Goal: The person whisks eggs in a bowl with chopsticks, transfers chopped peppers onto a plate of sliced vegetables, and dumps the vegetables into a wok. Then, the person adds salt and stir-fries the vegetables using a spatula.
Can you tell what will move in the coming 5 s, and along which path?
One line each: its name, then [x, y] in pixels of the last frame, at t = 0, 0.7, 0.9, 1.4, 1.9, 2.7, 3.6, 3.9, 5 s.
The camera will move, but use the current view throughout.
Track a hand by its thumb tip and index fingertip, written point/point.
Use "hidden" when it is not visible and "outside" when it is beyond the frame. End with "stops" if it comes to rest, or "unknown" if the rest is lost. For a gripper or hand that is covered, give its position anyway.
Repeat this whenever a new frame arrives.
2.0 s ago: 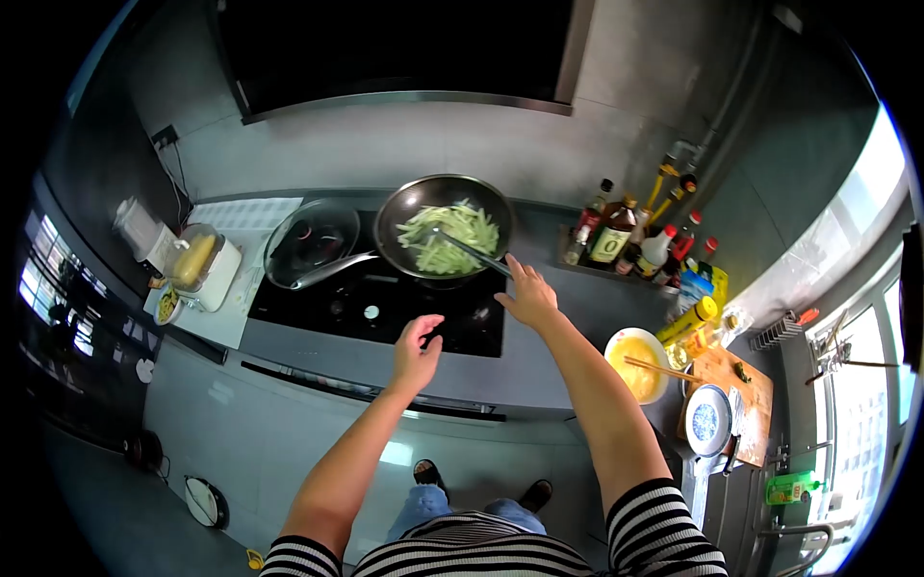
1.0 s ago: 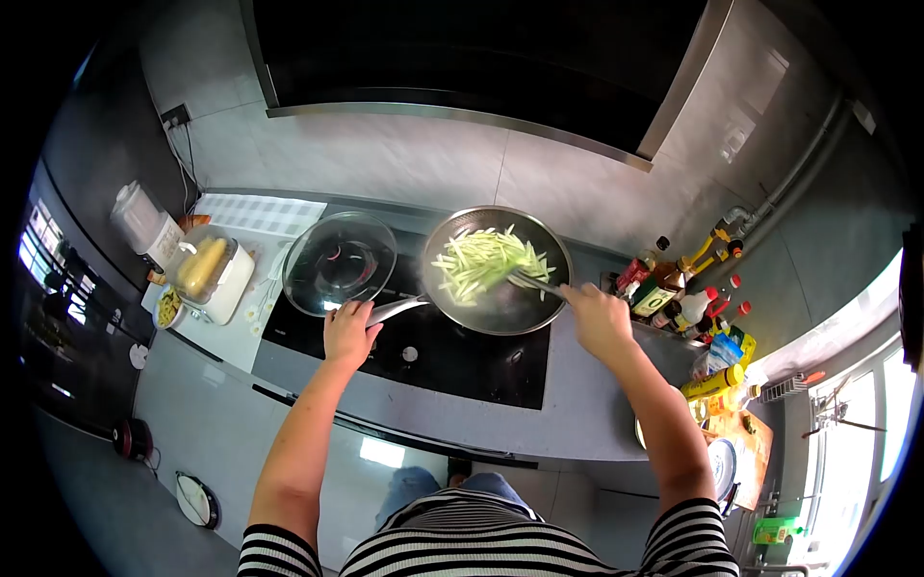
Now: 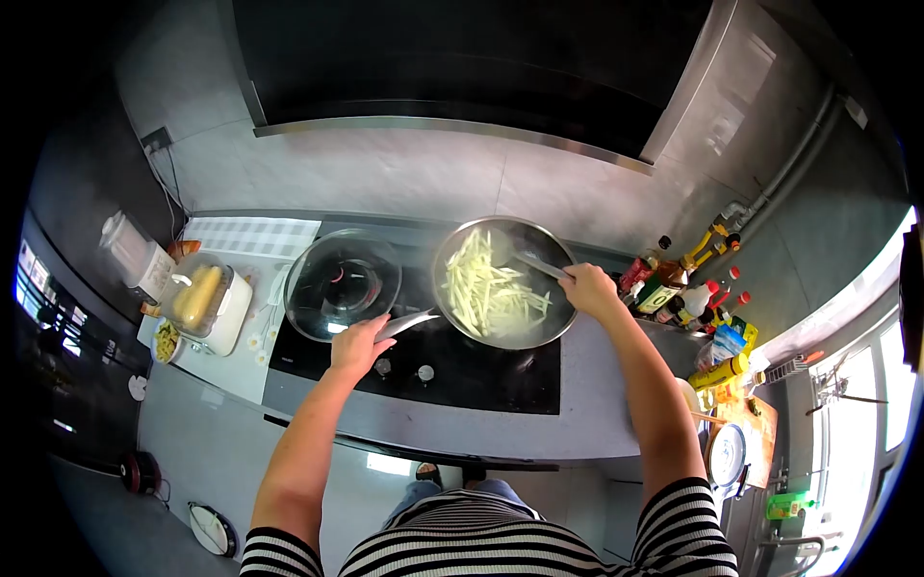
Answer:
metal spatula: [537, 264] [545, 319] [532, 288] [516, 311] [526, 326] [526, 326] hidden hidden [545, 344]
single green vegetable strip: hidden [418, 362] [418, 362] [418, 362] [438, 370] [474, 383] hidden hidden hidden
left hand: [393, 343]/[385, 316] [394, 345]/[387, 317] [392, 345]/[386, 315] [378, 360]/[389, 342] [370, 395]/[375, 382] [461, 390]/[462, 385] outside outside [396, 334]/[393, 299]
right hand: [564, 283]/[565, 278] [599, 341]/[571, 317] [575, 331]/[559, 298] [540, 367]/[531, 335] [410, 360]/[410, 354] [477, 388]/[480, 378] outside outside [574, 372]/[570, 353]

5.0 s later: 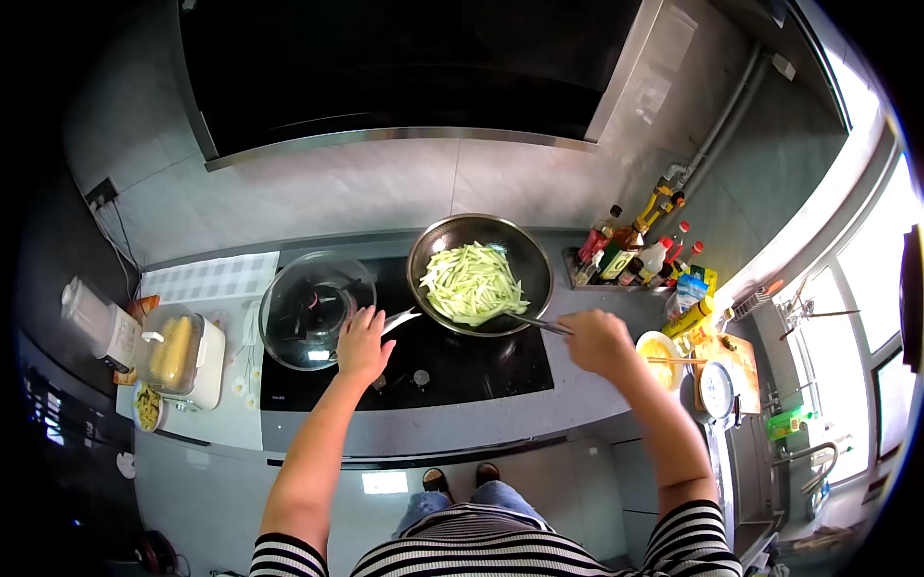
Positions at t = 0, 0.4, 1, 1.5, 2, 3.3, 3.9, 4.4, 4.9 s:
metal spatula: [534, 322] [550, 289] [520, 271] [513, 246] [502, 274] [549, 247] [538, 257] [492, 257] [528, 288]
left hand: [390, 344]/[381, 310] [388, 337]/[376, 308] [390, 337]/[377, 322] [390, 338]/[377, 325] stops
right hand: [572, 337]/[564, 322] [597, 294]/[583, 285] [547, 279]/[553, 284] [542, 249]/[549, 253] [553, 274]/[537, 259] [589, 260]/[588, 259] [579, 265]/[581, 265] [529, 258]/[517, 245] [581, 298]/[559, 284]

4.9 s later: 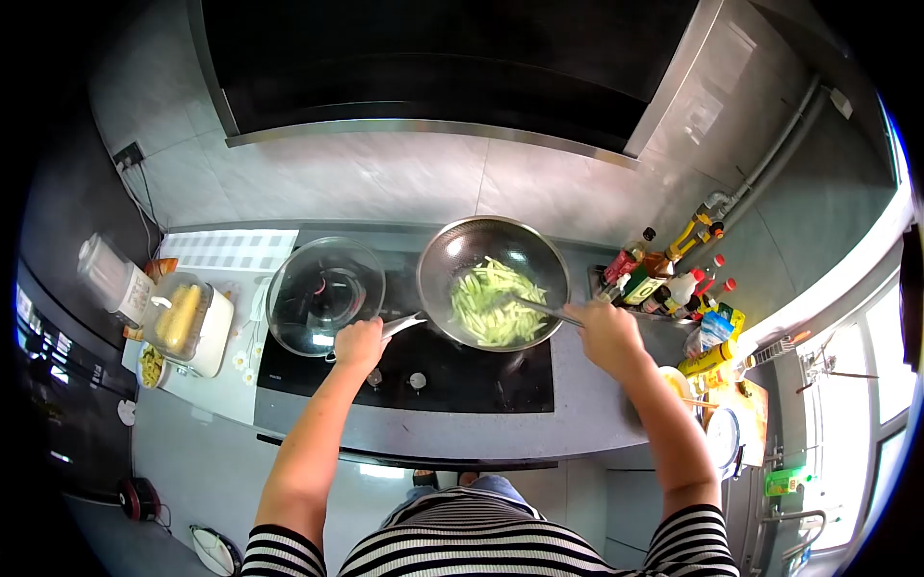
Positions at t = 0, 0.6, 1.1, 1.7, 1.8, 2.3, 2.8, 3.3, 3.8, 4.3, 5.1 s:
metal spatula: [540, 307] [554, 295] [580, 278] [558, 261] [532, 256] [508, 285] [551, 295] [569, 295] [572, 290] [562, 268] [524, 293]
right hand: [592, 330]/[571, 311] [610, 316]/[586, 300] [612, 294]/[616, 292] [591, 278]/[595, 280] [566, 267]/[570, 273] [572, 294]/[550, 278] [600, 320]/[580, 302] [625, 310]/[598, 291] [601, 295]/[605, 297] [599, 293]/[601, 287] [593, 310]/[566, 294]

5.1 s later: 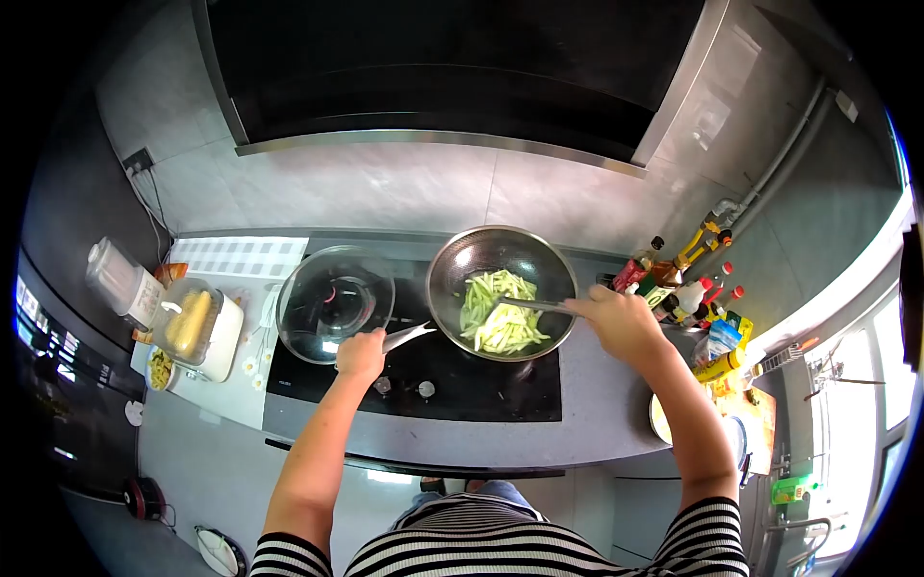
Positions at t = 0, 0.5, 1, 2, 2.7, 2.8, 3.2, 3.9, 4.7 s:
metal spatula: [531, 304] [564, 336] [568, 317] [553, 277] [529, 302] [549, 309] [561, 326] [557, 288] [571, 280]
right hand: [600, 321]/[573, 306] [607, 344]/[590, 325] [624, 324]/[597, 310] [586, 294]/[587, 293] [602, 315]/[572, 299] [609, 328]/[582, 311] [599, 343]/[588, 328] [596, 311]/[591, 305] [598, 291]/[605, 295]

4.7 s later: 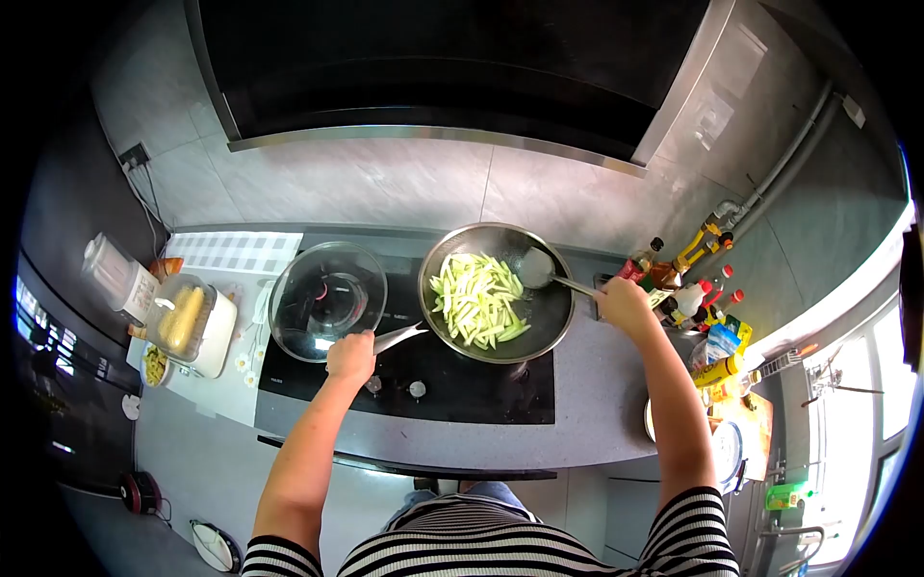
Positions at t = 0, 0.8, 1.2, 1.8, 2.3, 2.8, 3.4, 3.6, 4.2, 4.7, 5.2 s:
metal spatula: [566, 281] [498, 262] [517, 306] [530, 333] [545, 297] [548, 295] [527, 293] [547, 289] [507, 281] [537, 306] [527, 305]
right hand: [594, 293]/[601, 297] [542, 273]/[541, 262] [588, 319]/[559, 304] [569, 352]/[554, 332] [598, 319]/[586, 312] [576, 316]/[578, 312] [565, 311]/[561, 306] [602, 311]/[598, 298] [548, 291]/[531, 277] [594, 334]/[569, 314] [583, 333]/[562, 311]

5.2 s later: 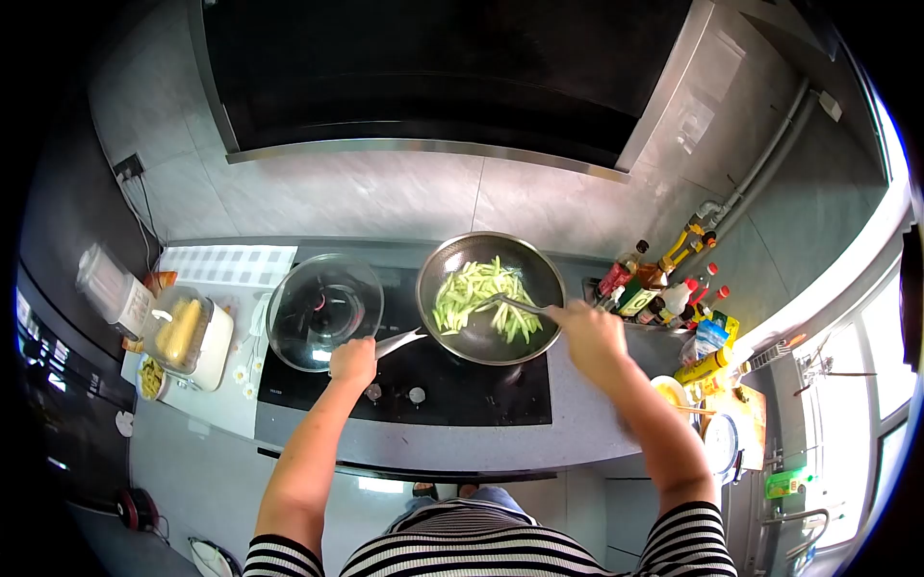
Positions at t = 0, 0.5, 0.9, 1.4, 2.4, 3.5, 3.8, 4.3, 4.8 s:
metal spatula: [523, 306] [567, 297] [538, 296] [524, 297] [500, 291] [562, 318] [548, 291] [537, 298] [519, 291]
right hand: [576, 330]/[556, 310] [605, 312]/[603, 309] [572, 318]/[578, 318] [562, 313]/[560, 312] [558, 300]/[533, 289] [612, 326]/[587, 313] [591, 314]/[583, 299] [570, 320]/[577, 316] [556, 307]/[557, 303]

